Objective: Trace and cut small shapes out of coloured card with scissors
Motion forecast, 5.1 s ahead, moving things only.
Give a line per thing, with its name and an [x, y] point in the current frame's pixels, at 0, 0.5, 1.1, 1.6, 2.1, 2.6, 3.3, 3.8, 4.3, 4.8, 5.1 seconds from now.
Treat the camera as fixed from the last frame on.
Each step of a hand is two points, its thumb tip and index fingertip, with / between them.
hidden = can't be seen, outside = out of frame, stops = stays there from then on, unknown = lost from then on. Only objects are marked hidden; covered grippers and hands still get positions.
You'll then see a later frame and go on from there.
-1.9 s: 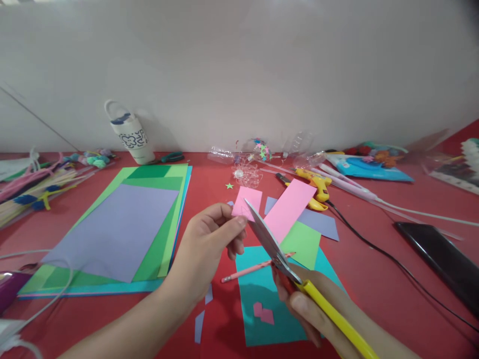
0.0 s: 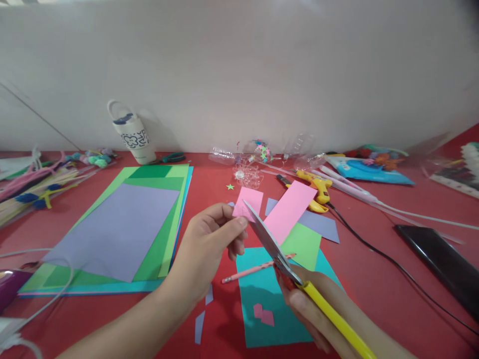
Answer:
yellow and red handled scissors: [284, 265] [280, 265] [326, 241] [291, 257] [288, 268] [287, 267] [285, 264] [286, 260] [285, 259] [304, 247] [322, 240]
small pink card piece: [248, 203] [236, 197] [288, 262] [241, 196] [257, 213] [257, 210] [237, 259] [231, 261] [230, 261] [270, 263] [284, 270]
left hand: [246, 219]/[242, 231] [237, 211]/[231, 224] [281, 276]/[271, 275] [231, 208]/[226, 214] [241, 221]/[238, 224] [243, 220]/[238, 225] [246, 215]/[241, 233] [223, 264]/[230, 256] [225, 266]/[228, 255] [250, 255]/[261, 262] [261, 270]/[272, 257]
right hand: [281, 286]/[297, 300] [289, 296]/[286, 303] [291, 261]/[307, 278] [292, 294]/[287, 292] [303, 298]/[303, 311] [301, 296]/[289, 299] [287, 297]/[299, 299] [285, 285]/[299, 296] [286, 284]/[297, 293] [288, 262]/[301, 297] [298, 270]/[319, 297]

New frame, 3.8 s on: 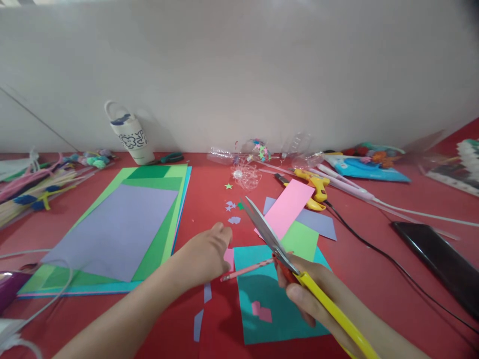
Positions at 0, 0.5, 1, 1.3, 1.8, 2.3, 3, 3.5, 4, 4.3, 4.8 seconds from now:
yellow and red handled scissors: [283, 257] [282, 257] [300, 244] [317, 237] [288, 253] [286, 258] [282, 266] [294, 260] [305, 254] [306, 254] [284, 258]
small pink card piece: [229, 259] [228, 260] [267, 261] [281, 267] [242, 206] [249, 215] [250, 218] [257, 226] [280, 278] [280, 284] [243, 218]
left hand: [222, 263]/[228, 254] [223, 265]/[226, 254] [247, 253]/[258, 259] [258, 267]/[269, 254] [240, 211]/[235, 218] [249, 219]/[245, 229] [251, 223]/[246, 236] [259, 229]/[250, 238] [270, 282]/[270, 282] [269, 290]/[272, 289] [248, 223]/[240, 235]
right hand: [281, 282]/[295, 293] [282, 281]/[294, 290] [284, 259]/[297, 294] [294, 267]/[315, 293] [281, 285]/[286, 281] unknown

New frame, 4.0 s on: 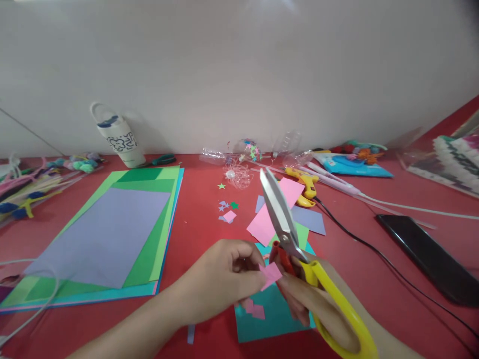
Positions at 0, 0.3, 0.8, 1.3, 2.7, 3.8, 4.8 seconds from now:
yellow and red handled scissors: [293, 250] [295, 251] [275, 256] [273, 265] stops
small pink card piece: [270, 275] [271, 282] [233, 218] stops
left hand: [260, 280]/[260, 280] [260, 288]/[263, 287] [237, 223]/[230, 235] [232, 226]/[226, 240] [234, 223]/[227, 239] [232, 224]/[226, 240] [232, 223]/[229, 236]
right hand: [270, 267]/[280, 282] [272, 267]/[279, 282] [267, 294]/[270, 288] [276, 306]/[284, 301] [269, 294]/[281, 300] [263, 290]/[284, 298] [268, 286]/[284, 299]

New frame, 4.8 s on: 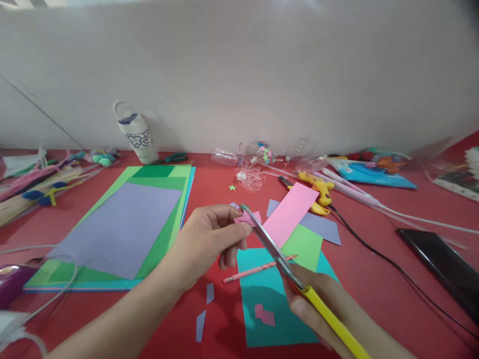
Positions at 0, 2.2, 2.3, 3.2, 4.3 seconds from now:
small pink card piece: [248, 220] [255, 229] [256, 229] [261, 234] [262, 235]
left hand: [249, 224]/[245, 238] [249, 227]/[245, 239] [251, 227]/[247, 238] [266, 234]/[255, 247] [265, 235]/[253, 248]

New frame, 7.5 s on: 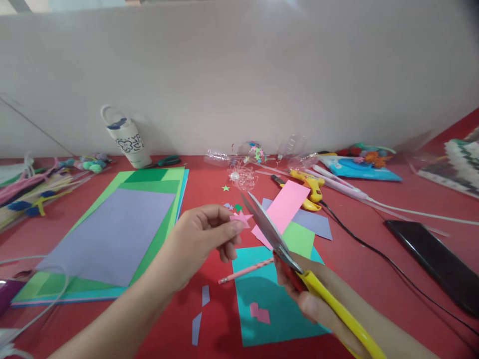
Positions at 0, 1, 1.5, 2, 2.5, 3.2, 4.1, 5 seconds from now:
yellow and red handled scissors: [287, 258] [298, 251] [309, 247] [315, 243] [301, 254] [281, 270] stops
small pink card piece: [241, 219] [275, 284] [279, 272] [283, 269] [242, 216] [242, 220] stops
left hand: [245, 222]/[237, 235] [272, 275]/[268, 279] [278, 272]/[271, 275] [281, 278]/[272, 278] [242, 225]/[239, 232] [236, 229]/[229, 238] stops
right hand: [281, 292]/[278, 288] [272, 272]/[281, 284] [280, 269]/[297, 291] [281, 265]/[298, 292] unknown

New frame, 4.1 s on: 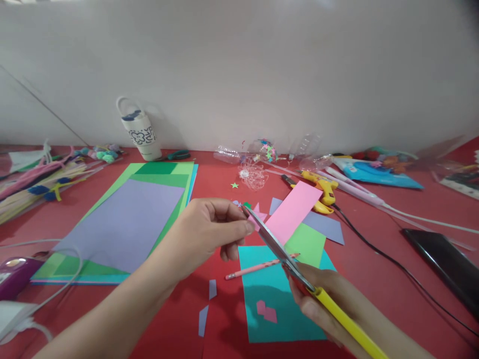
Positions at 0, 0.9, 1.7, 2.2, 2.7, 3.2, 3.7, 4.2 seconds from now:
yellow and red handled scissors: [295, 270] [295, 270] [328, 245] [307, 255] [317, 254] [292, 269] stops
small pink card piece: [257, 217] [256, 217] [293, 279] [289, 284] [291, 272] [254, 213] stops
left hand: [251, 225]/[245, 235] [250, 225]/[244, 234] [288, 290]/[279, 294] [290, 287]/[284, 288] [291, 278]/[283, 280] [255, 216]/[251, 226] [257, 219]/[251, 228] [258, 220]/[251, 232]
right hand: [296, 293]/[307, 308] [296, 292]/[307, 308] [294, 262]/[314, 293] [279, 274]/[287, 285] [290, 269]/[300, 285] [274, 282]/[282, 295] [293, 302]/[293, 299] [300, 291]/[286, 295]

